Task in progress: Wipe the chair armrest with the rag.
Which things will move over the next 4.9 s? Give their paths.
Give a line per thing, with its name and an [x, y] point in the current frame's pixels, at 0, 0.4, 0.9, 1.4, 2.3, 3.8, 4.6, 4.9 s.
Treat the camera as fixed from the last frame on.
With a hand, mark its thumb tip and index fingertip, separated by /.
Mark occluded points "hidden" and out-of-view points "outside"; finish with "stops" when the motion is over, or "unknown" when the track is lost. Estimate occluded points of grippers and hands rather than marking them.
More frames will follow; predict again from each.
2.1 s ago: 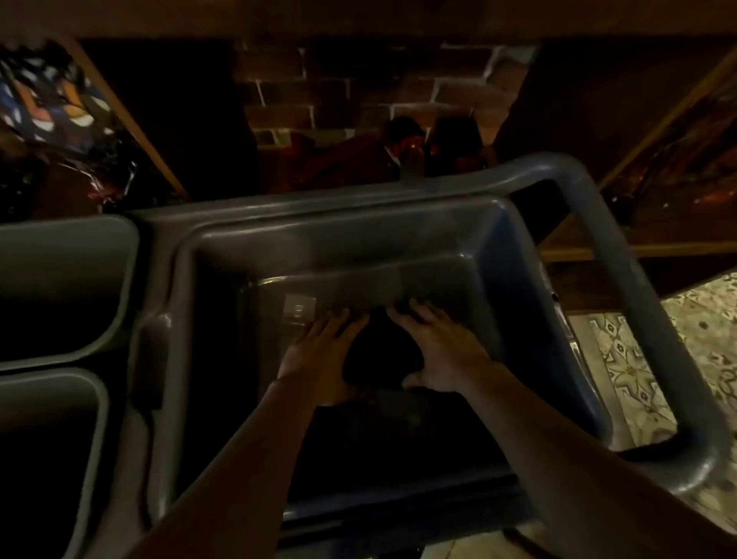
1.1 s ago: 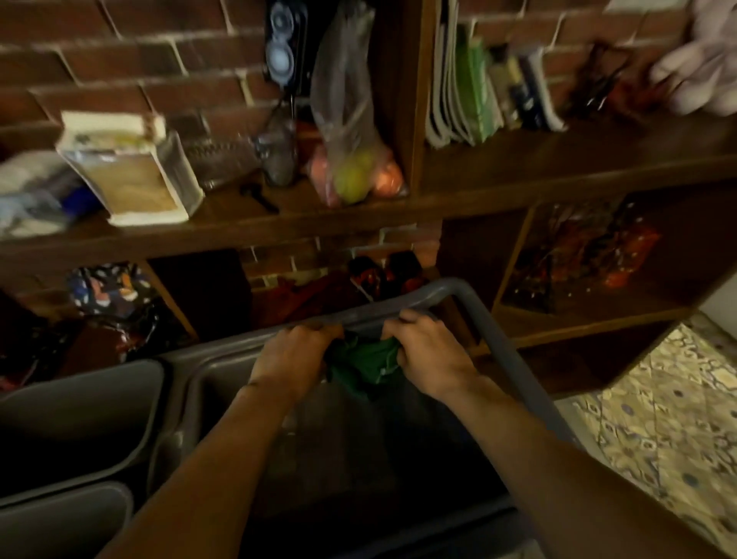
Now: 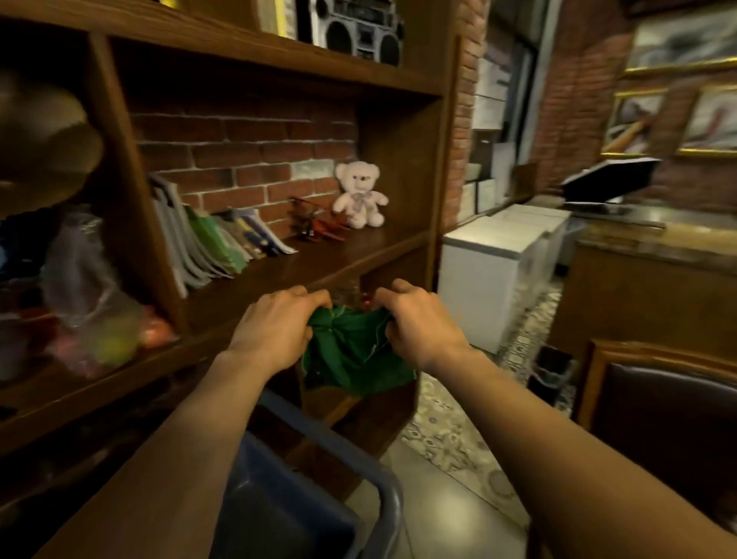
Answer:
green rag: [352, 349] [545, 359] [665, 386] [628, 412] [597, 480] [548, 494] [549, 542] outside
left hand: [311, 328]/[330, 308] [504, 328]/[527, 318] [622, 357]/[648, 350] [602, 397]/[621, 386] [580, 447]/[588, 437] [579, 472]/[590, 466] [584, 494]/[594, 488] [582, 500]/[593, 495]
right hand: [392, 321]/[372, 305] [584, 342]/[566, 322] [712, 378]/[692, 355] [655, 415]/[647, 397] [589, 491]/[600, 478] [555, 513]/[553, 488] outside/[554, 545] outside

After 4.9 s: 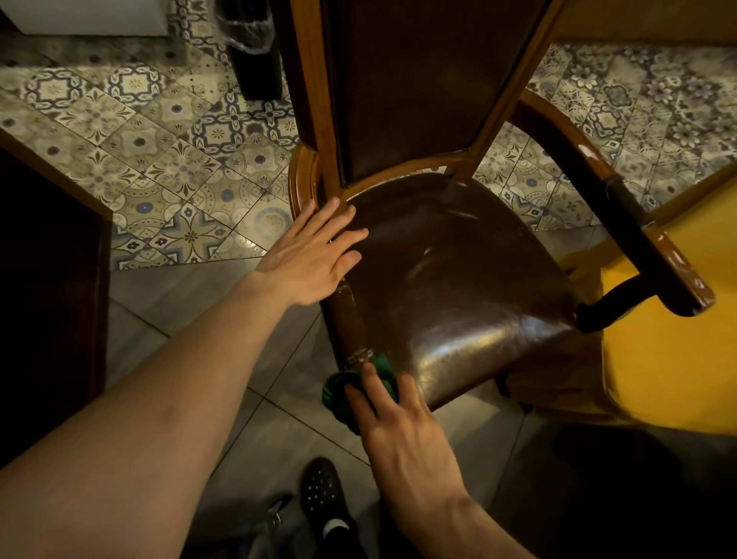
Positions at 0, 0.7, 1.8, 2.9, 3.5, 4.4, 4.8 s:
green rag: [351, 391] [386, 482] [381, 438] [360, 295] outside [673, 66] [596, 121]
left hand: [357, 252]/[366, 224] [361, 254]/[368, 228] [351, 240]/[357, 218] [311, 216]/[325, 174] [558, 124]/[573, 71] [561, 146]/[592, 112] [544, 143]/[592, 95]
right hand: [379, 450]/[366, 394] [396, 484]/[376, 445] [377, 475]/[351, 432] [375, 299]/[348, 261] [725, 176]/outside [650, 93]/[684, 48] [570, 142]/[599, 107]

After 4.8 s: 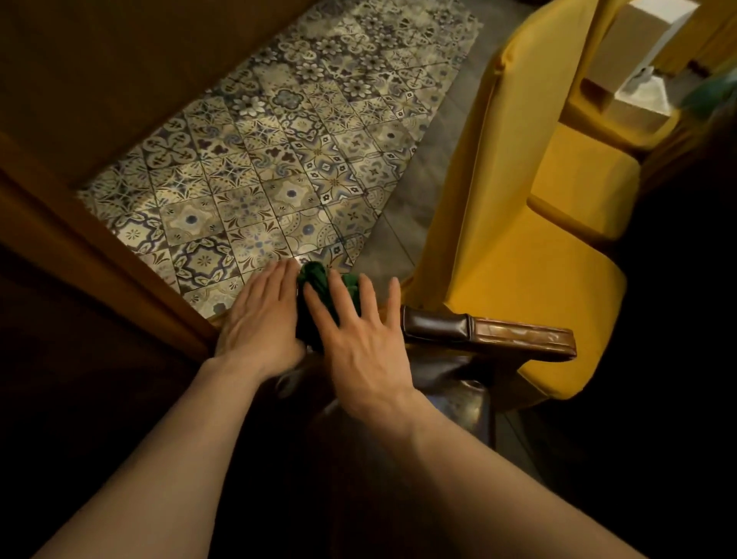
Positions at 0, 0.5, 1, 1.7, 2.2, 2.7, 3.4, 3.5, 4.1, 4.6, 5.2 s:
green rag: [326, 294] [367, 305] [404, 309] [536, 300] [486, 312] [535, 317] [599, 348] [562, 331] [393, 303] [389, 316] [450, 376]
left hand: [300, 332]/[289, 251] [316, 328]/[295, 248] [316, 326]/[296, 249] [375, 342]/[364, 253] [368, 350]/[370, 261] [367, 344]/[367, 262] [378, 341]/[362, 258] [370, 343]/[356, 259] [346, 349]/[346, 262] stops
right hand: [327, 336]/[313, 281] [383, 329]/[366, 287] [411, 330]/[406, 291] [547, 321]/[536, 273] [487, 343]/[473, 301] [542, 354]/[530, 312] [599, 333]/[605, 298] [565, 301]/[581, 268] [390, 289]/[412, 272] [396, 342]/[383, 319] [452, 392]/[447, 355]

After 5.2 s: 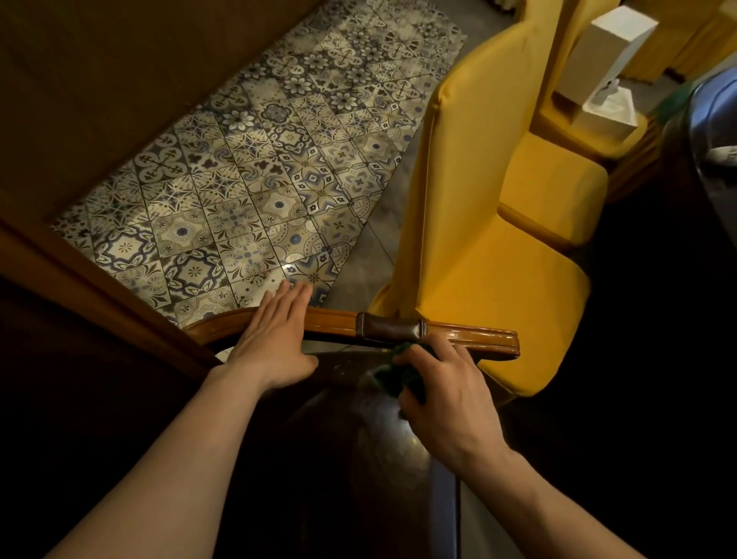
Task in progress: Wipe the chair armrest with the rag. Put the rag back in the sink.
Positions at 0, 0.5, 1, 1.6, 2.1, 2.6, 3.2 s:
green rag: [397, 375] [403, 374] [394, 356] hidden hidden hidden hidden
left hand: [313, 356]/[307, 275] [414, 467]/[406, 334] unknown
right hand: [398, 388]/[395, 356] [398, 357]/[414, 321] unknown

